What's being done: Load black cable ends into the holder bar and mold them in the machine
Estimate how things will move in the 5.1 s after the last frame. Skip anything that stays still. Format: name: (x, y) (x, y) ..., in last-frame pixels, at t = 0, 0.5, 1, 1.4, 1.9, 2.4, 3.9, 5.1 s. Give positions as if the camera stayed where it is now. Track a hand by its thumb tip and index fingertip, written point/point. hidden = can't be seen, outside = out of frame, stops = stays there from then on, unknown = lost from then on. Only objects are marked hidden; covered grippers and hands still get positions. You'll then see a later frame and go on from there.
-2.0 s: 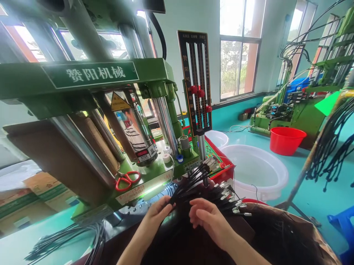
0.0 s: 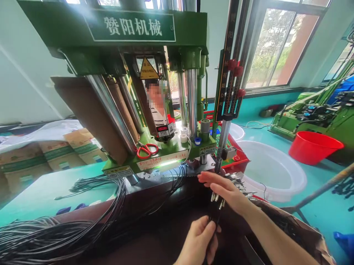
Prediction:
bunch of black cables with metal plugs: (215, 212) (218, 226) (194, 209) (192, 212) (202, 209) (208, 211) (201, 211) (204, 211)
metal holder bar: hidden hidden (193, 165) (194, 181) (208, 191) (207, 187) (205, 190) (203, 193)
left hand: (215, 219)/(219, 230) (222, 204)/(223, 219) (199, 205)/(197, 209) (198, 205)/(196, 211) (210, 203)/(207, 210) (217, 210)/(213, 215) (203, 197)/(204, 205) (207, 200)/(203, 217)
right hand: (209, 186)/(202, 177) (205, 206)/(195, 191) (200, 175)/(197, 175) (204, 185)/(201, 183) (218, 202)/(211, 196) (218, 202)/(213, 196) (218, 206)/(212, 198) (217, 209)/(210, 201)

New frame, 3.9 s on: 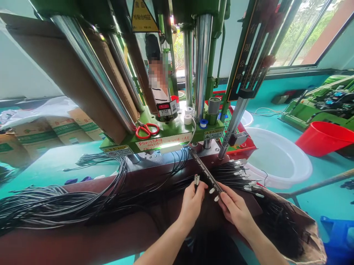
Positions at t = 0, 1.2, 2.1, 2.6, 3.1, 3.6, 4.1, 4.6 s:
bunch of black cables with metal plugs: (202, 194) (205, 195) (203, 199) (201, 201) (202, 200) (200, 200) (201, 199) (199, 203)
metal holder bar: (207, 174) (205, 178) (208, 178) (204, 181) (205, 181) (202, 183) (204, 183) (201, 187)
left hand: (205, 182)/(205, 189) (210, 185)/(204, 201) (199, 181)/(198, 187) (199, 181)/(195, 187) (193, 178)/(190, 182) (193, 179)/(190, 185) (187, 174)/(185, 186) (185, 174)/(182, 187)
right hand: (220, 191)/(214, 183) (219, 195)/(212, 186) (221, 193)/(214, 185) (218, 197)/(211, 186) (219, 195)/(213, 187) (216, 200)/(209, 187) (219, 196)/(212, 188) (217, 204)/(211, 190)

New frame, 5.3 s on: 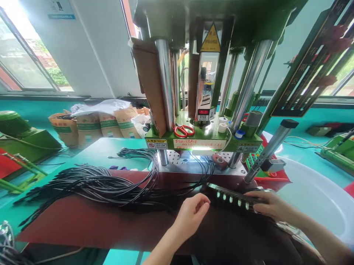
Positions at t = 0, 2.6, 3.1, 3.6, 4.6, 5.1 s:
bunch of black cables with metal plugs: (226, 208) (216, 193) stops
bunch of black cables with molded ends: (206, 168) (207, 164) (206, 161) (210, 166) (115, 163) (117, 144)
metal holder bar: (231, 194) (214, 183) stops
metal holder bar: hidden (201, 150) (201, 151) (201, 153) (206, 164) (212, 174)
left hand: (207, 204)/(210, 207) (207, 158)/(211, 158) (204, 152)/(216, 156) (215, 163)/(218, 164) (134, 166)/(137, 173) (129, 137)/(129, 143)
right hand: (253, 204)/(246, 195) (215, 149)/(215, 147) unknown

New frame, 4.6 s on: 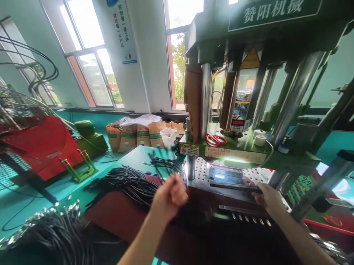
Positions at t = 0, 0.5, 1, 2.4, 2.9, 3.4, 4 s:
bunch of black cables with metal plugs: (246, 225) (246, 225) (246, 225) (232, 192) (232, 192) (228, 192) (227, 189)
bunch of black cables with molded ends: (166, 171) (155, 154) hidden hidden hidden hidden hidden
metal holder bar: (243, 211) (243, 211) (243, 211) hidden hidden (230, 180) (227, 176)
metal holder bar: (235, 187) (242, 201) (241, 202) hidden hidden hidden hidden
left hand: (175, 176)/(177, 183) (164, 149)/(163, 154) (207, 199)/(207, 195) (245, 192)/(247, 192) (235, 179)/(237, 182) (220, 173)/(218, 173) (213, 171)/(214, 168)
right hand: (255, 183)/(256, 184) (264, 208)/(261, 205) (285, 225)/(267, 218) unknown

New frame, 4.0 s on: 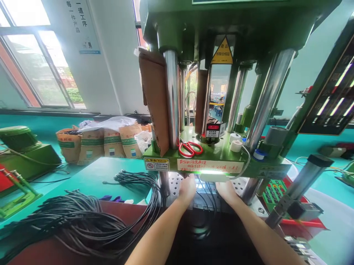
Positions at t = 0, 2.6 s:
left hand: (191, 181)/(192, 177) (208, 184)/(206, 175)
right hand: (213, 179)/(216, 179) (207, 183)/(205, 178)

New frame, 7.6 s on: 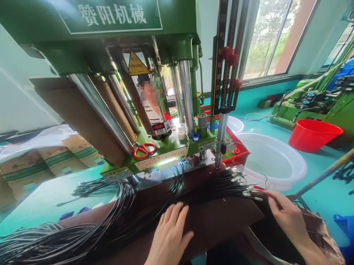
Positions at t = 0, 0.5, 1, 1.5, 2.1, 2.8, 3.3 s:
bunch of black cables with metal plugs: hidden hidden (205, 193) (230, 201) (220, 210) (213, 209) (147, 241)
single black cable with metal plug: hidden hidden hidden hidden hidden (228, 201) (230, 186)
left hand: (185, 230)/(186, 209) (189, 196)/(190, 198) (193, 201)/(190, 202) (224, 226)/(226, 239) (228, 219)/(224, 208) (228, 216)/(231, 229) (162, 226)/(174, 238)
right hand: (269, 198)/(264, 193) (277, 213)/(270, 206) (226, 202)/(214, 191) (218, 209)/(205, 214) (225, 183)/(227, 201) (222, 181)/(230, 194) (223, 175)/(229, 187)

